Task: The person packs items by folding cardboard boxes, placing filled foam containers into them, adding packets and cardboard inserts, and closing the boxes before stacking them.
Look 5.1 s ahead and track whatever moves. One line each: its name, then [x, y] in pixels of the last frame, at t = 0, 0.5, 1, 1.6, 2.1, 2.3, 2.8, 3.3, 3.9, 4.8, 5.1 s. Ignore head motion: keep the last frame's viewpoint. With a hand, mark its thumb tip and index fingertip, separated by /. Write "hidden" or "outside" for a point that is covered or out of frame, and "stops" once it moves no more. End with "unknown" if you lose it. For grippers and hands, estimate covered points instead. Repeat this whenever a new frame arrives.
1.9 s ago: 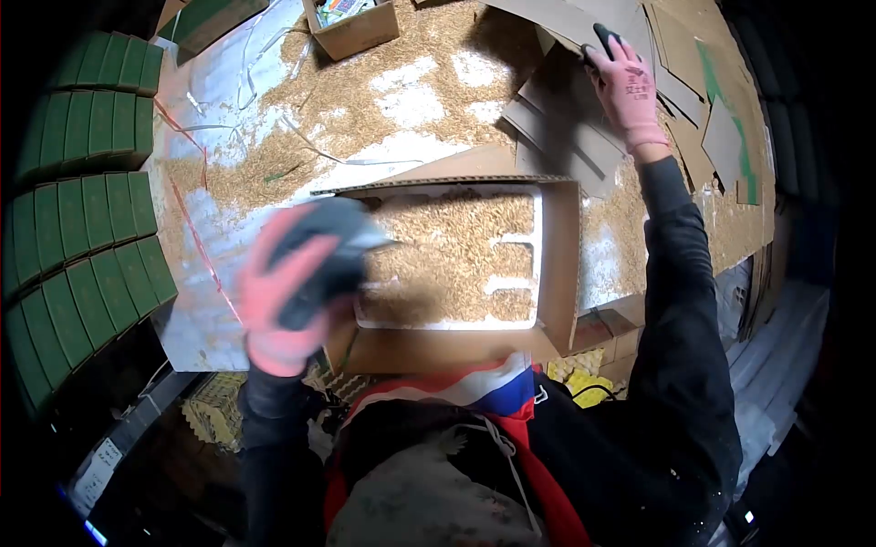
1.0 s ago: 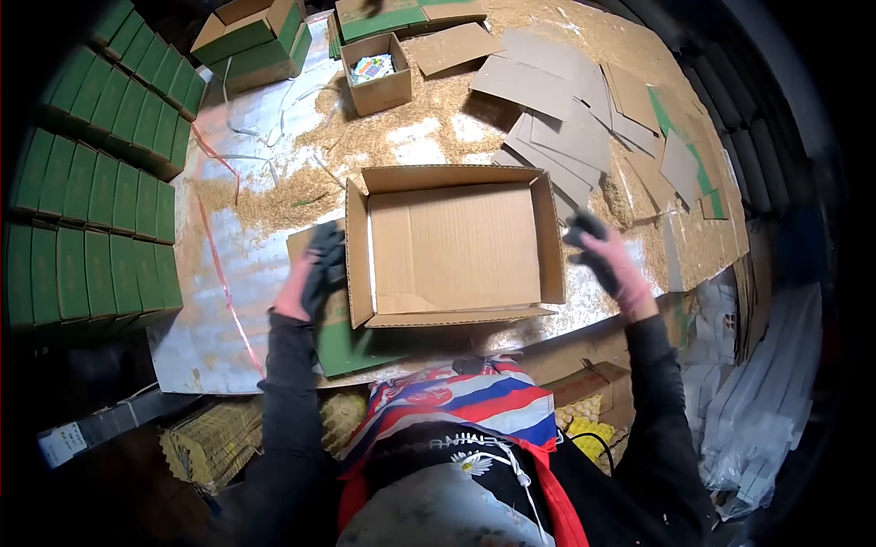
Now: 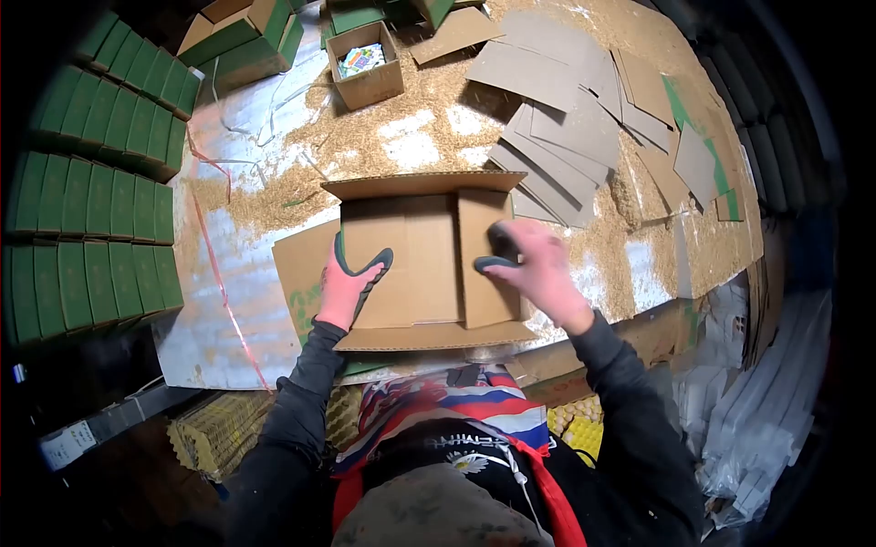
green and brown cardboard box: [430, 263] [274, 234] hidden hidden hidden hidden hidden hidden hidden hidden hidden
green and brown cardboard box: [308, 287] [308, 287] [308, 287] [308, 287] [308, 287] [330, 306] [462, 252] [494, 317] [536, 231] [485, 258] [479, 262]
cardboard insert sheet: [413, 260] [297, 251] hidden hidden hidden hidden hidden hidden hidden hidden hidden
bunch of gray cardboard sheets: [550, 123] [550, 123] [550, 123] [550, 123] [550, 123] [550, 123] [550, 123] [550, 123] [550, 123] [550, 123] [571, 105]
left hand: [381, 266]/[349, 233] [185, 316]/[171, 284] unknown
right hand: [492, 265]/[500, 236] [319, 263]/[327, 205] unknown

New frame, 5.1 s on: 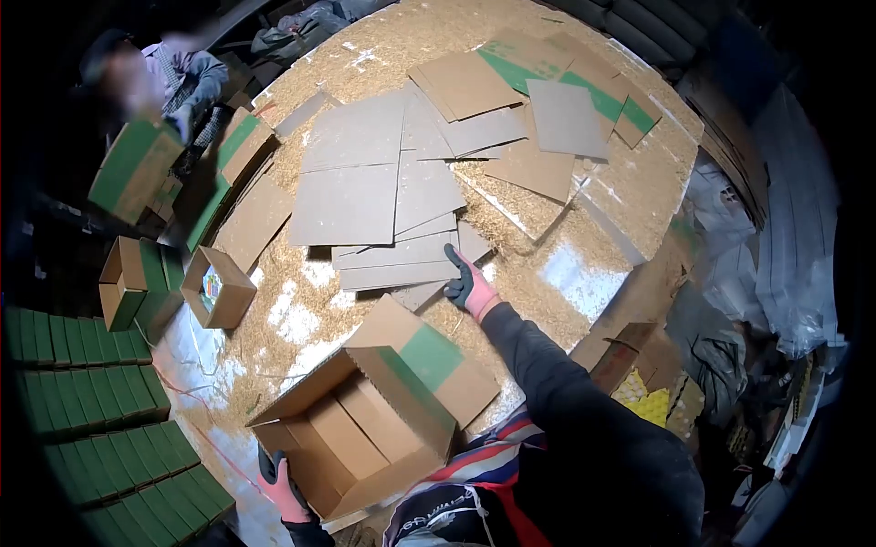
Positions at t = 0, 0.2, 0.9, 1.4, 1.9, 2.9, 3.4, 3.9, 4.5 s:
green and brown cardboard box: [353, 435] [351, 430] [354, 437] [361, 426] [404, 408] [381, 380] stops
white foam container filled with husks: [513, 189] [513, 189] [509, 192] [441, 253] [377, 377] [384, 381] [387, 383] [387, 383] hidden
cardboard insert sheet: [252, 222] [252, 222] [252, 222] [252, 222] [252, 222] [252, 219] [295, 168] [396, 163] [194, 449]
bunch of gray cardboard sheets: [383, 191] [388, 194] [389, 112] stops
small cardboard box of packets: [216, 287] [216, 287] [216, 287] [216, 287] [216, 287] [214, 285] [282, 266] stops
small printed packet: hidden hidden hidden hidden hidden hidden [281, 267] [276, 331] hidden
left hand: [283, 461]/[264, 443] [281, 461]/[261, 452] [278, 465]/[264, 456] [290, 443]/[271, 427] [296, 389]/[295, 377] [203, 299]/[194, 302] [274, 269]/[261, 266] [276, 340]/[269, 319] [235, 412]/[238, 394]
right hand: [458, 253]/[448, 252] [461, 225]/[454, 223] [543, 204]/[570, 211] [518, 290]/[525, 251] [437, 410]/[422, 363] [262, 237]/[244, 227] [287, 141]/[301, 147] [467, 130]/[465, 110] [416, 423]/[395, 394]

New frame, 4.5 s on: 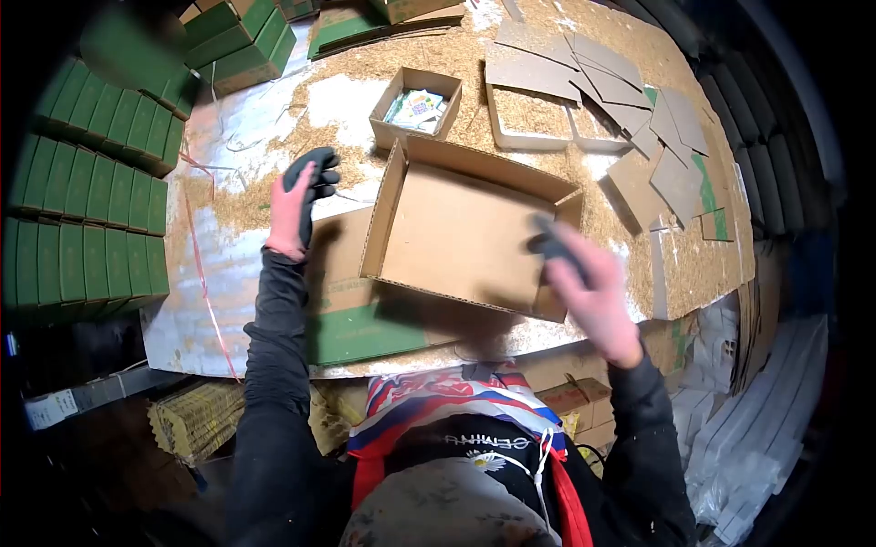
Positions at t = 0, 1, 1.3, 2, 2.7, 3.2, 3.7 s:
green and brown cardboard box: [472, 230] [316, 180] [258, 150] [199, 204] stops
green and brown cardboard box: [383, 308] [383, 308] [383, 308] [381, 282] [413, 240] [417, 215] [413, 225]
small cardboard box of packets: [416, 109] hidden hidden [369, 115] [411, 104] stops
left hand: [316, 164]/[329, 153] [170, 232]/[157, 238] [262, 172]/[257, 165] [311, 280]/[291, 263] [298, 318]/[318, 286] [425, 222]/[457, 193] [332, 184]/[303, 134]
right hand: [557, 260]/[549, 227] [340, 222]/[366, 206] [275, 224]/[302, 207] [310, 190]/[314, 155] [458, 314]/[428, 291] [487, 274]/[458, 251] [470, 229]/[521, 174]

